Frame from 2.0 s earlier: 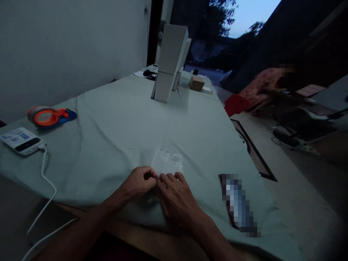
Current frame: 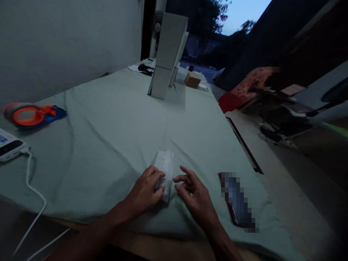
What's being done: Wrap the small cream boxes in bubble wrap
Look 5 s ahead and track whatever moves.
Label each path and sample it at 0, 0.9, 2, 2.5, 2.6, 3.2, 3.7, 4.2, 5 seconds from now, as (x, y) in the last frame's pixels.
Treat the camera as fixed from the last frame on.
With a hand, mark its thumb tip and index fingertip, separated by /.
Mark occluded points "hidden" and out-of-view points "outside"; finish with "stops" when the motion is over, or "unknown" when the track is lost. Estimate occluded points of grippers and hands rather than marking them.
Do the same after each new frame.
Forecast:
clear bubble wrap sheet: (164, 174) (165, 175) (162, 176) (159, 180) stops
left hand: (160, 187)/(167, 178) (159, 185)/(162, 175) (162, 183)/(157, 159) (160, 182)/(156, 160) (159, 181)/(155, 159) (158, 179)/(156, 158) (158, 176)/(158, 158) (156, 177)/(156, 159) (152, 176)/(152, 158)
right hand: (176, 185)/(177, 167) (168, 172)/(169, 173) (165, 176)/(162, 174) (162, 180)/(160, 177) (162, 178)/(160, 175) (164, 168)/(161, 171) (164, 181)/(160, 175) (161, 185)/(158, 176) (173, 177)/(172, 166)

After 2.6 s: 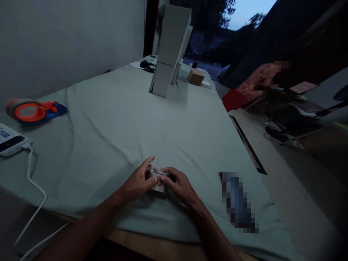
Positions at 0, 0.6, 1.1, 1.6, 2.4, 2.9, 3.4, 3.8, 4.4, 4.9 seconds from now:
small cream box with red logo: (158, 183) (159, 181) (158, 179) (157, 178) (158, 177) (159, 178) (159, 178) (158, 175) stops
left hand: (157, 178)/(154, 157) (157, 177)/(155, 156) (157, 173)/(157, 156) (154, 174)/(155, 156) (151, 173)/(151, 155) (152, 177)/(154, 168) (155, 176)/(156, 169) (155, 173)/(156, 166) (155, 174)/(157, 170) (153, 175)/(155, 166)
right hand: (160, 176)/(158, 173) (163, 165)/(160, 169) (162, 178)/(158, 172) (160, 183)/(156, 173) (171, 175)/(171, 164) (164, 163)/(163, 159) (162, 167)/(159, 170) (161, 177)/(157, 170) (167, 174)/(163, 167) (162, 165)/(161, 161)

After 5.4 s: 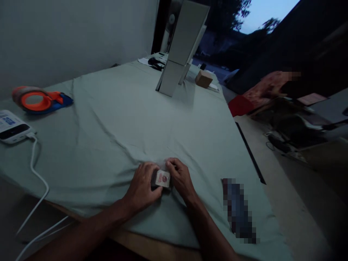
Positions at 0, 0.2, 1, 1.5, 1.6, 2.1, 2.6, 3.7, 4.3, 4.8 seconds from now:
clear bubble wrap sheet: (163, 175) (165, 171) (166, 167) (166, 170) (167, 171) (170, 167) (172, 169) (171, 173) (164, 180) (161, 178)
small cream box with red logo: (163, 179) (165, 175) (161, 178) (164, 178) (164, 178) (164, 178) (164, 178) (164, 178) (164, 178) (174, 175)
left hand: (157, 184)/(161, 170) (156, 183)/(162, 171) (157, 177)/(161, 165) (167, 154)/(165, 143) (168, 152)/(168, 149) (160, 145)/(158, 151) (161, 158)/(162, 144) (156, 165)/(155, 165) (150, 189)/(151, 178) (162, 205)/(162, 167)
right hand: (169, 161)/(166, 165) (174, 157)/(170, 160) (170, 160)/(166, 152) (175, 164)/(175, 168) (177, 165)/(176, 168) (187, 163)/(186, 171) (184, 165)/(178, 161) (170, 224)/(162, 218) (175, 196)/(174, 199) (175, 181)/(175, 168)

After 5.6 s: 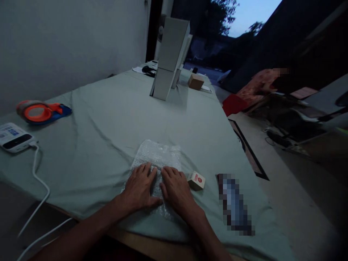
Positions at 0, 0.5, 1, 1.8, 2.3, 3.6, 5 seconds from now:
clear bubble wrap sheet: (156, 175) (156, 175) (156, 175) (156, 175) (156, 175) (157, 162) (158, 165)
small cream box with red logo: (197, 181) (197, 181) (195, 180) (160, 175) (157, 177) (158, 175) (159, 180)
left hand: (160, 201)/(156, 170) (157, 194)/(160, 178) (160, 204)/(160, 183) (145, 197)/(151, 172) (144, 196)/(151, 172) (151, 181)/(150, 178) (154, 175)/(154, 178)
right hand: (164, 182)/(160, 172) (165, 183)/(163, 170) (196, 186)/(198, 173) (161, 181)/(161, 167) (160, 184)/(156, 168) (168, 175)/(167, 177) (169, 176)/(168, 173)

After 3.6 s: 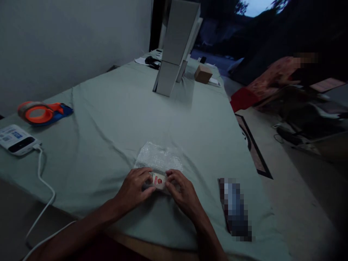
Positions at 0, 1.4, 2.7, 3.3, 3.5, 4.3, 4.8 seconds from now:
clear bubble wrap sheet: (158, 167) (159, 170) (163, 166) (168, 175) (168, 176) (163, 167) (162, 167)
left hand: (151, 187)/(151, 184) (155, 180)/(154, 184) (150, 181)/(149, 181) (158, 190)/(161, 193) (157, 190)/(162, 192) (157, 191)/(167, 177) (158, 188)/(164, 172)
right hand: (169, 182)/(167, 184) (170, 184)/(169, 180) (156, 190)/(152, 186) (182, 195)/(186, 182) (177, 191)/(186, 177) (168, 185)/(174, 171) (168, 193)/(169, 170)

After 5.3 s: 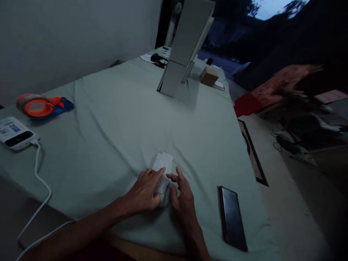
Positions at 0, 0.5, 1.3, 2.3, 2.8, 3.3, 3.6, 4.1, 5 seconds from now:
clear bubble wrap sheet: (163, 175) (161, 176) (158, 199) (156, 200) (156, 199) (158, 201) (154, 201) (160, 185) (160, 182)
small cream box with red logo: hidden hidden hidden hidden hidden hidden hidden (158, 193) (160, 186)
left hand: (155, 194)/(166, 169) (156, 195)/(165, 190) (152, 194)/(158, 176) (147, 196)/(157, 193) (147, 194)/(156, 193) (149, 197)/(158, 193) (145, 203)/(158, 193) (156, 191)/(158, 169) (158, 177)/(157, 160)
right hand: (172, 185)/(176, 167) (173, 174)/(176, 164) (168, 201)/(158, 196) unknown

